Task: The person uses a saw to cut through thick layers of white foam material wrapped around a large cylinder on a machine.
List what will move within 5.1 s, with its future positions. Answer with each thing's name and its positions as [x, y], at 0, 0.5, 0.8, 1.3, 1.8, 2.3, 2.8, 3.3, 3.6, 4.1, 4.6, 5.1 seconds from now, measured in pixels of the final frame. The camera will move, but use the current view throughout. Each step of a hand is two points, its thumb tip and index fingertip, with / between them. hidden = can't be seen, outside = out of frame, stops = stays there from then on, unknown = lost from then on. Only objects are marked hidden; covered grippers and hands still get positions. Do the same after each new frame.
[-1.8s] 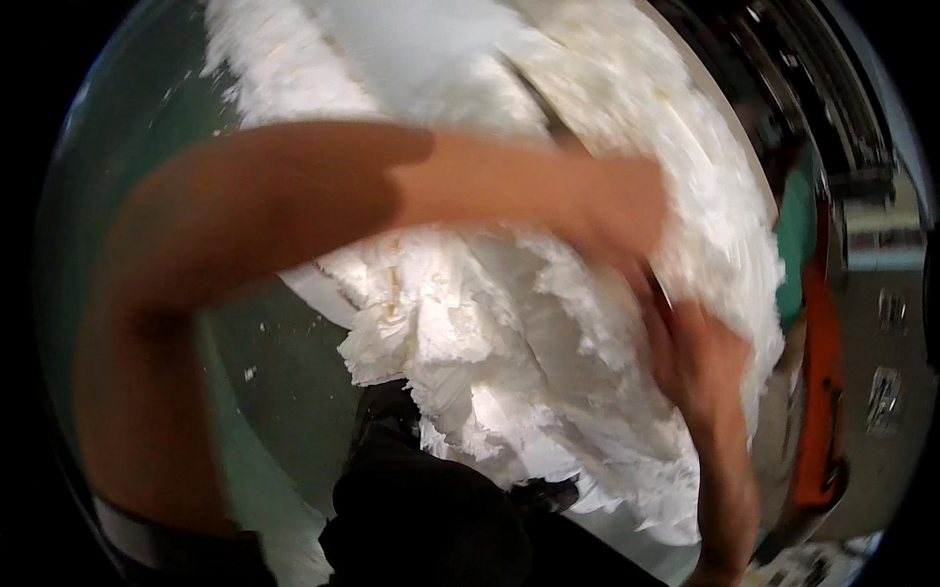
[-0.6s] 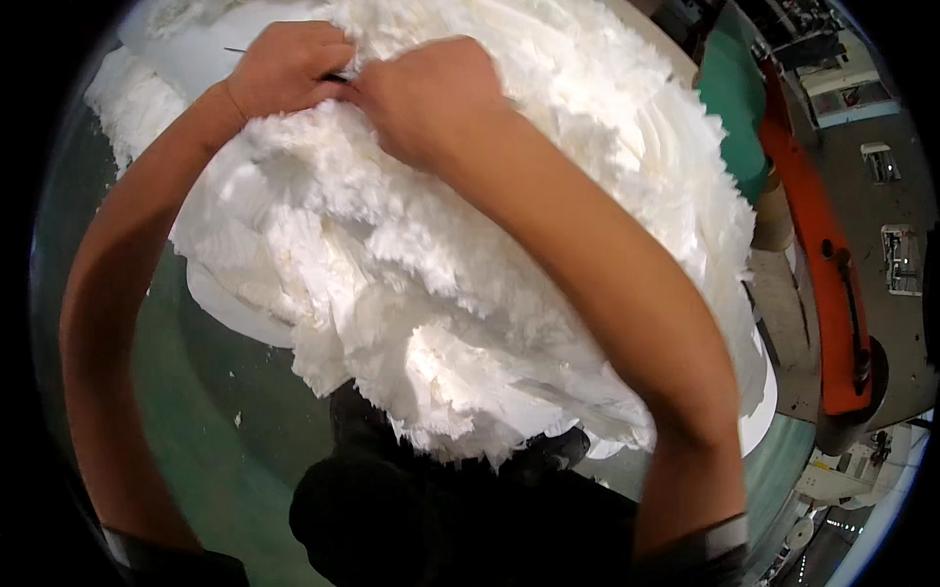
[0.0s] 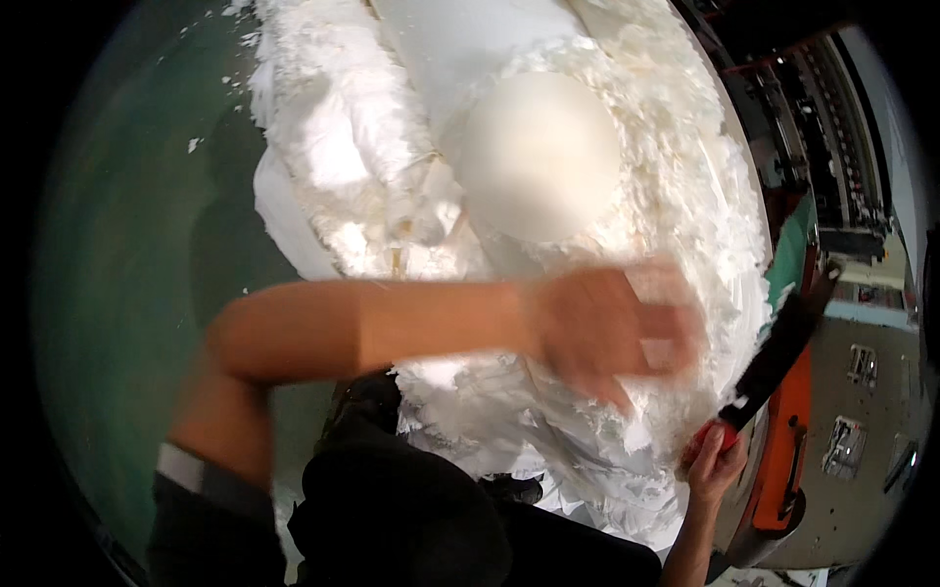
hand saw with red handle: [764, 374] [728, 331] [724, 334] [714, 333] [724, 327] [746, 342] [742, 338] [750, 340] [742, 333] [747, 351] [744, 340] [736, 322]
shredded white foam layers: [632, 235] [629, 301] [602, 319] [624, 314] [542, 279] [671, 308] [692, 306] [679, 280] [690, 281] [690, 281] [690, 281] [668, 254]
left hand: [627, 406]/[689, 365] [537, 300]/[553, 248] [451, 353]/[473, 307] [597, 379]/[604, 375] [438, 427]/[435, 400] [627, 257]/[666, 235] [698, 218]/[706, 210] [727, 216]/[724, 194] [595, 98]/[586, 49] [510, 200]/[490, 205] [562, 82]/[509, 102] [678, 74]/[665, 80]
right hand: [721, 425]/[713, 431] [700, 392]/[689, 403] [700, 391]/[688, 400] [696, 387]/[684, 389] [704, 385]/[689, 390] [728, 398]/[711, 395] [732, 403]/[719, 396] [725, 402]/[706, 395] [720, 381]/[707, 382] [733, 388]/[714, 379] [729, 388]/[713, 392] [728, 393]/[701, 382]

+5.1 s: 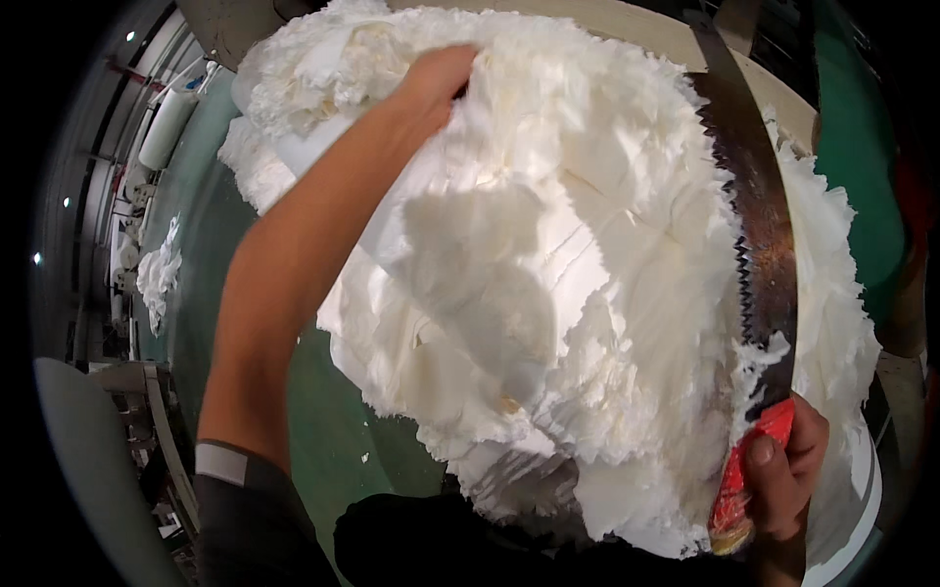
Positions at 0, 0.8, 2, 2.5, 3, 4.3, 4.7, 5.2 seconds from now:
hand saw with red handle: [767, 286] [773, 324] [761, 247] [786, 279] [748, 288] [728, 314] [737, 321] [757, 295]
shredded white foam layers: [602, 257] [624, 340] [578, 257] [578, 248] [576, 287] [575, 317] [577, 321] [515, 264]
left hand: [486, 46]/[489, 63] [452, 279]/[449, 229] [524, 241]/[535, 224] [549, 228]/[546, 214] [519, 217]/[524, 212] [503, 219]/[511, 213] [473, 193]/[461, 163] [496, 376]/[457, 330]
right hand: [761, 442]/[741, 414] [769, 409]/[745, 410] [777, 360]/[769, 378] [787, 365]/[783, 390] [756, 404]/[748, 400] [730, 431]/[721, 419] [734, 425]/[728, 414] [758, 398]/[754, 393]

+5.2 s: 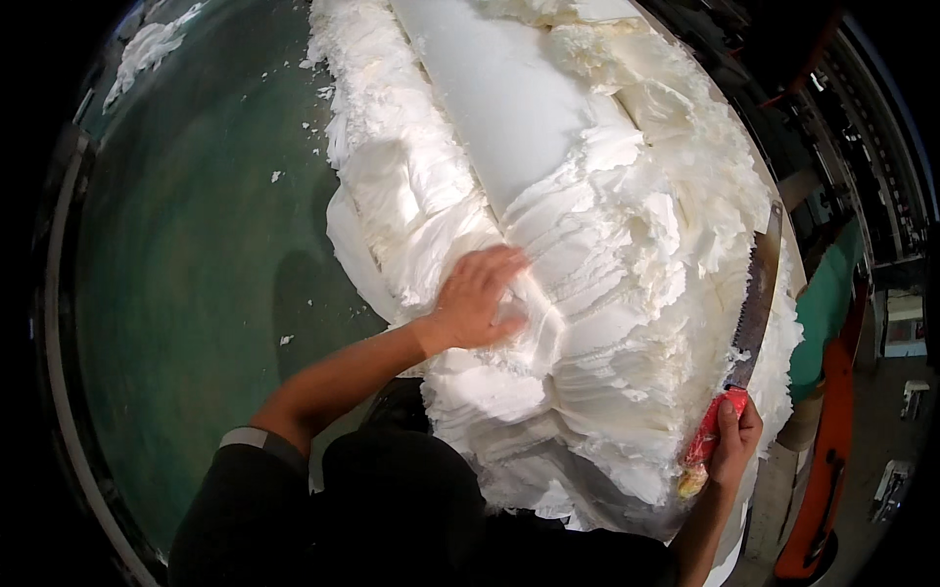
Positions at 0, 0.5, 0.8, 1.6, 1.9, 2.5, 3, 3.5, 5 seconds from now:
hand saw with red handle: [746, 345] [768, 310] [760, 299] [745, 341] [739, 341] [730, 345] [729, 341] [725, 345] [647, 344]
left hand: [519, 317]/[522, 262] [544, 336]/[549, 306] [530, 334]/[537, 312] [508, 344]/[515, 329] [503, 345]/[510, 329] [508, 346]/[513, 328] [507, 345]/[512, 331] [501, 344]/[508, 329] [640, 345]/[684, 324]
right hand: [727, 401]/[720, 401] [747, 398]/[734, 412] [737, 391]/[724, 401] [725, 403]/[719, 408] [720, 402]/[714, 408] [711, 411]/[704, 416] [714, 409]/[706, 414] [709, 414]/[701, 421] outside

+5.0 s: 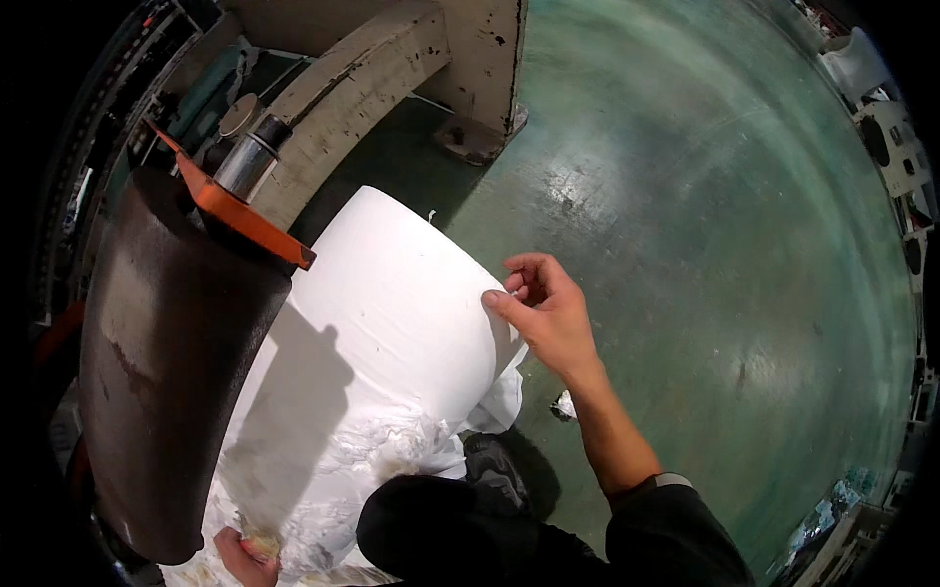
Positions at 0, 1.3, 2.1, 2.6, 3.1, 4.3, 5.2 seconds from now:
hand saw with red handle: [261, 547] [250, 557] hidden hidden [263, 561] [317, 565] [256, 572]
left hand: [265, 550]/[236, 534] [262, 557]/[229, 541] [264, 559]/[230, 543] [270, 561]/[226, 541] [271, 556]/[238, 546] outside outside
right hand: [490, 297]/[502, 281] [480, 321]/[496, 291] [485, 318]/[500, 298] [483, 316]/[505, 306] [497, 302]/[509, 295] [358, 576]/[342, 560] [268, 570]/[253, 566]

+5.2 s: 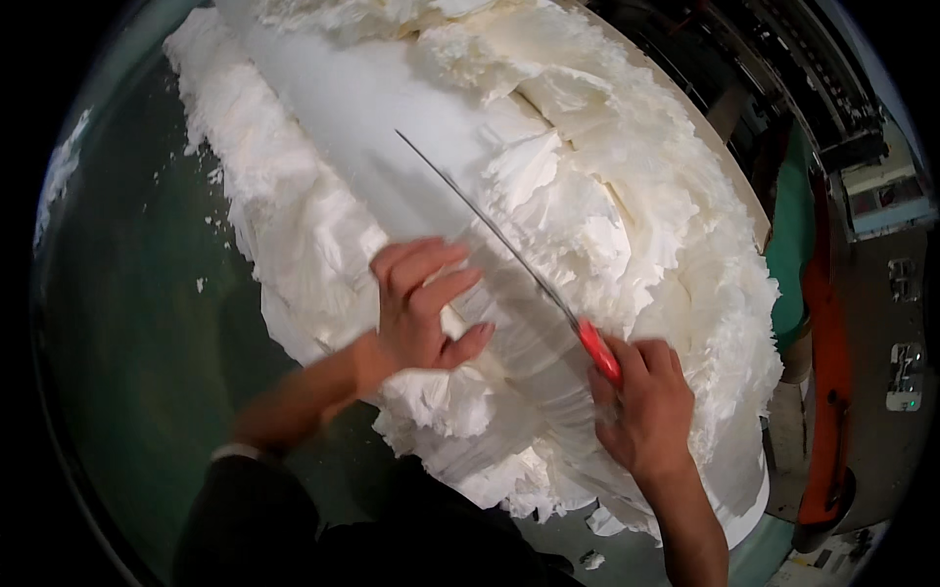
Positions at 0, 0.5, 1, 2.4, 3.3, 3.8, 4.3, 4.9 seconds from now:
hand saw with red handle: [529, 271] [513, 198] [658, 405] [666, 424] [678, 443] [563, 293] [654, 406] [690, 449]
left hand: [492, 313]/[477, 260] [464, 169]/[446, 141] [628, 372]/[618, 370] [648, 399]/[642, 392] [670, 435]/[662, 433] [550, 290]/[542, 271] [625, 396]/[624, 387] [662, 442]/[683, 419]
right hand: [605, 378]/[613, 343] [553, 264]/[576, 268] [679, 452]/[689, 447] [678, 466]/[686, 465] [688, 485]/[697, 486] [617, 365]/[628, 364] [676, 457]/[690, 463] [698, 489]/[710, 489]

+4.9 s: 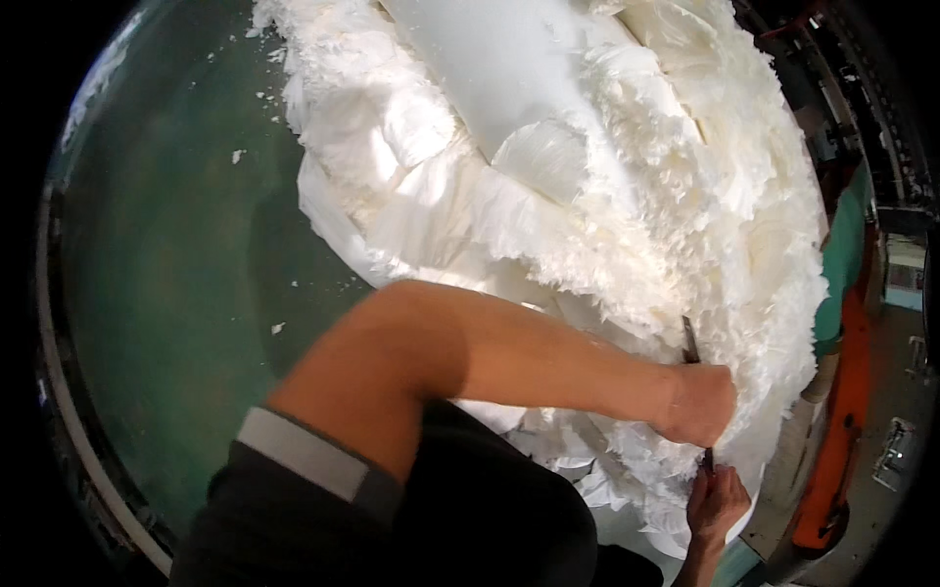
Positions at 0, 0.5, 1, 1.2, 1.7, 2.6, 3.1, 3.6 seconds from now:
hand saw with red handle: [705, 426] [623, 256] [648, 296] [649, 235] [664, 390] [751, 442] [700, 403] [691, 412]
shredded white foam layers: [698, 257] [698, 257] [698, 257] [698, 257] [698, 257] [657, 365] [637, 351] [643, 352]
left hand: [686, 408]/[711, 390] [619, 270]/[617, 252] [628, 296]/[630, 283] [632, 227]/[635, 210] [658, 410]/[651, 400] [599, 404]/[636, 346] [567, 370]/[587, 343] [588, 385]/[627, 362]
right hand: [699, 472]/[709, 475] [664, 347]/[672, 341] [670, 383]/[683, 389] [667, 315]/[676, 318] [678, 457]/[688, 456] [701, 494]/[691, 494] [676, 475]/[673, 472] [679, 473]/[676, 465]

